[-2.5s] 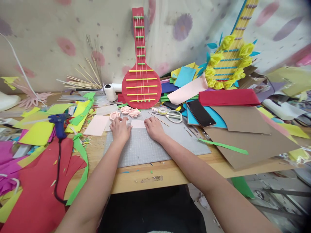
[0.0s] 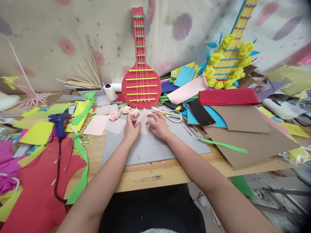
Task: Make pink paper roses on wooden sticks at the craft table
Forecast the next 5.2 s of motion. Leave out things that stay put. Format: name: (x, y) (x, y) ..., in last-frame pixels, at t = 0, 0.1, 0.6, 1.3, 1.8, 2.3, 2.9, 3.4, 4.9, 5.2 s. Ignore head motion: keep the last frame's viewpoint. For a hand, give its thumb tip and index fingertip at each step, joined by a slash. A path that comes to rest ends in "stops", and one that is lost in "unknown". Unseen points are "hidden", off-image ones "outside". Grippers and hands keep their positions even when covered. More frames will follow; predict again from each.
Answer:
left hand: (139, 123)/(135, 115) (138, 122)/(134, 115) (140, 126)/(141, 122) (142, 125)/(140, 126) (142, 125)/(140, 127) (144, 125)/(143, 124) (138, 127)/(144, 124) (138, 128)/(140, 117) (140, 131)/(147, 122) (143, 128)/(147, 123)
right hand: (151, 125)/(145, 124) (150, 127)/(145, 127) (146, 127)/(146, 127) (147, 123)/(147, 122) (148, 122)/(148, 121) (146, 123)/(147, 122) (153, 124)/(150, 122) (153, 124)/(151, 120) (156, 124)/(152, 117) (153, 125)/(150, 118)

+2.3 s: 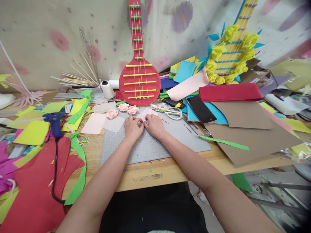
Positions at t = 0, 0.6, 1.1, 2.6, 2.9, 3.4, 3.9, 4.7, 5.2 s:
left hand: (143, 123)/(142, 122) (137, 125)/(143, 121) (137, 126)/(139, 114) (139, 129)/(146, 119) (142, 126)/(146, 120) (145, 125)/(145, 116) (145, 126)/(145, 123) (138, 126)/(144, 124) (144, 126)/(143, 120)
right hand: (145, 121)/(146, 119) (152, 122)/(149, 119) (153, 122)/(150, 117) (155, 122)/(151, 115) (152, 123)/(149, 116) (151, 124)/(147, 117) (148, 126)/(145, 118) (149, 128)/(144, 120) (150, 124)/(147, 120)

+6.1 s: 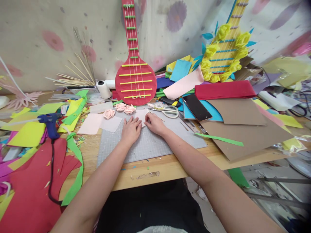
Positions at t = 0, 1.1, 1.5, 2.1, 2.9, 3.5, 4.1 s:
left hand: (141, 124)/(143, 121) (143, 126)/(143, 122) (143, 126)/(143, 122) (143, 126)/(143, 122) (143, 126)/(143, 122) (132, 126)/(137, 116) (134, 126)/(140, 120)
right hand: (145, 123)/(145, 121) (146, 122)/(144, 122) (149, 122)/(146, 121) (150, 121)/(147, 118) (153, 119)/(149, 115) (156, 118)/(152, 113) (156, 117)/(150, 112)

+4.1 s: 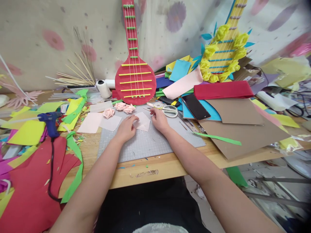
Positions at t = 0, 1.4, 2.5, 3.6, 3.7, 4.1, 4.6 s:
left hand: (134, 125)/(139, 119) (130, 126)/(137, 124) (136, 126)/(135, 126) (139, 124)/(139, 123) (136, 124)/(139, 124) (129, 125)/(136, 117) (132, 126)/(137, 121)
right hand: (155, 117)/(149, 112) (139, 130)/(142, 122) (142, 124)/(143, 118) (143, 124)/(142, 121) (145, 124)/(142, 121) (150, 121)/(145, 118) (148, 123)/(145, 118)

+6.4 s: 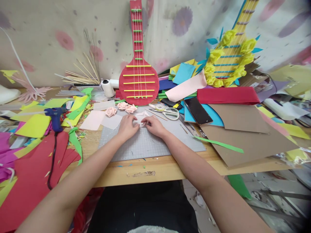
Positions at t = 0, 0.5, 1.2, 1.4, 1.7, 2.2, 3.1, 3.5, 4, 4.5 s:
left hand: (137, 124)/(137, 120) (139, 127)/(137, 124) (139, 127)/(139, 125) (139, 126)/(139, 125) (141, 125)/(139, 124) (142, 126)/(141, 124) (131, 125)/(133, 123) (134, 128)/(137, 123) (143, 126)/(140, 119) (135, 129)/(140, 120)

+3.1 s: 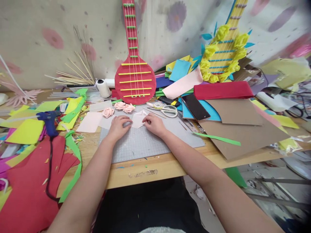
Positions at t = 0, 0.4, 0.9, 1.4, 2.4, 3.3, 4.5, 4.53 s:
left hand: (130, 125)/(132, 123) (133, 128)/(136, 123) (143, 125)/(139, 119) (134, 129)/(139, 119) (141, 120)/(138, 116) (140, 123)/(137, 118) (141, 123)/(139, 123) (141, 123)/(139, 123)

